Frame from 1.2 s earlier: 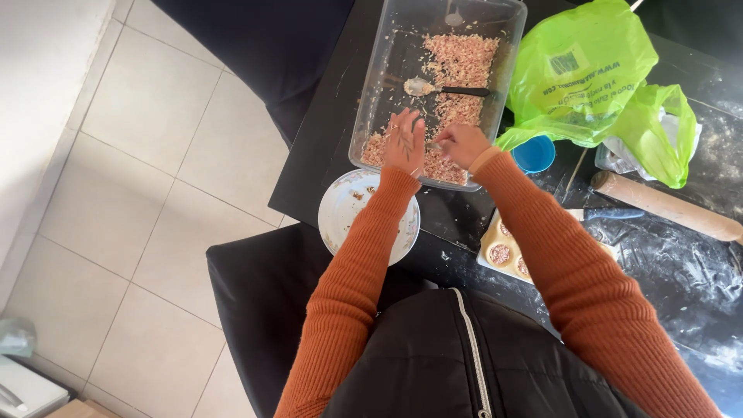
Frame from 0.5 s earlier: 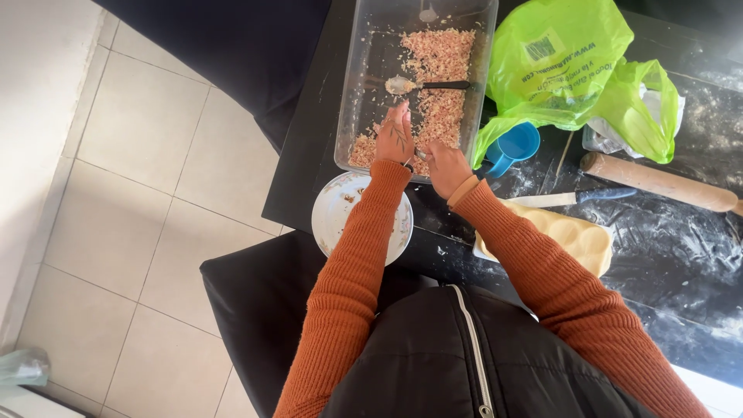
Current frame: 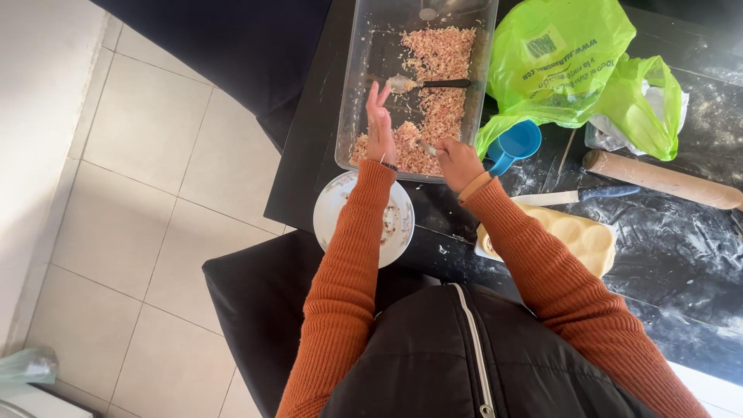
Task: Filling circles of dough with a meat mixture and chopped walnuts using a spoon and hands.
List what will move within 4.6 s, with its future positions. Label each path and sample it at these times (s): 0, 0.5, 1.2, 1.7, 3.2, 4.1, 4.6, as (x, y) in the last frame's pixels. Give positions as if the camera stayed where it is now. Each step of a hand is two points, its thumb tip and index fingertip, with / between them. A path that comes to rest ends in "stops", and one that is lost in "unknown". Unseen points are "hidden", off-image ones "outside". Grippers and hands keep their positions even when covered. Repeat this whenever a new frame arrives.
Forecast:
small metal spoon: (426, 146) (433, 137) (435, 135) (418, 125) (413, 145) (433, 143) (547, 197)
left hand: (380, 110)/(374, 80) (425, 137)/(397, 104) (395, 131)/(387, 106) (365, 129)/(358, 117) (410, 127)/(412, 129) (386, 113)/(387, 96) (494, 172)/(496, 156)
right hand: (440, 150)/(440, 151) (446, 144)/(447, 147) (447, 141)/(448, 144) (427, 122)/(425, 123) (421, 144)/(419, 143) (446, 146)/(444, 145) (562, 205)/(563, 202)

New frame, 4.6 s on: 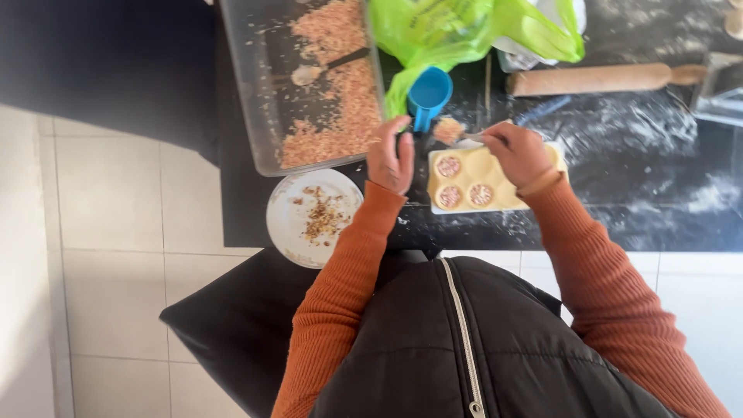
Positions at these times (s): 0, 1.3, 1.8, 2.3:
small metal spoon: (470, 137) (491, 185) stops
left hand: (404, 134)/(399, 118) (486, 167)/(472, 132) stops
right hand: (486, 139)/(487, 136) (494, 193)/(496, 182) stops

